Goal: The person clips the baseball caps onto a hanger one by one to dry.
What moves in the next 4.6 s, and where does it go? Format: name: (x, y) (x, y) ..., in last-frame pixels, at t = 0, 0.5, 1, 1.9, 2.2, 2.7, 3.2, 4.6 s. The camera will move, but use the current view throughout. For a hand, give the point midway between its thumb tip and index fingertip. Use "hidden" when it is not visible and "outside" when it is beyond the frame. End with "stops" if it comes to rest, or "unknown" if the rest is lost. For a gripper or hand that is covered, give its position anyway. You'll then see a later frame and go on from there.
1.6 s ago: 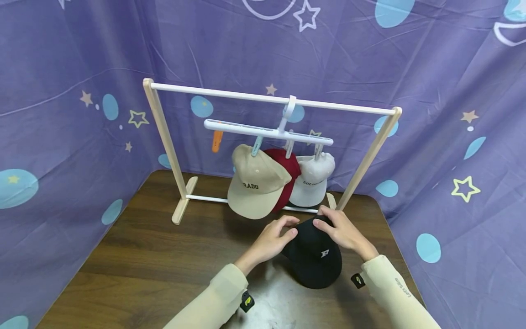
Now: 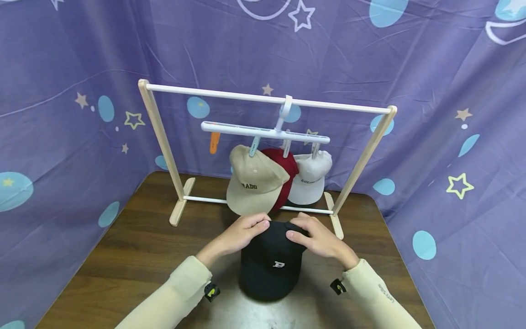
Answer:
black baseball cap: (271, 260) (256, 254) (241, 249) (218, 224) (210, 218) (208, 210) (219, 206) (221, 201)
left hand: (264, 227) (247, 219) (229, 213) (205, 189) (198, 181) (195, 168) (204, 135) (213, 141)
right hand: (282, 234) (267, 231) (245, 225) (226, 200) (221, 193) (213, 182) (214, 178) (215, 173)

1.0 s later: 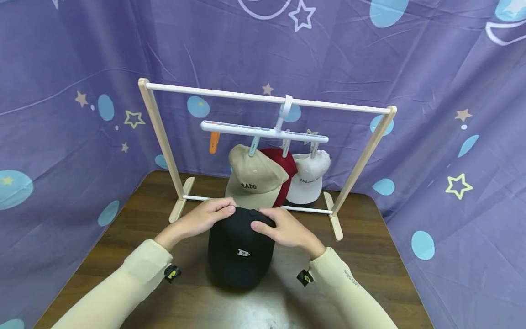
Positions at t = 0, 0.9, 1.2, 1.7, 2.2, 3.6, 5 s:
black baseball cap: (241, 249) (218, 224) (210, 218) (208, 210) (219, 205) (222, 200) (222, 195)
left hand: (229, 213) (205, 188) (199, 181) (196, 167) (205, 135) (213, 140) (216, 142)
right hand: (245, 225) (227, 199) (221, 192) (213, 181) (214, 178) (215, 173) (217, 160)

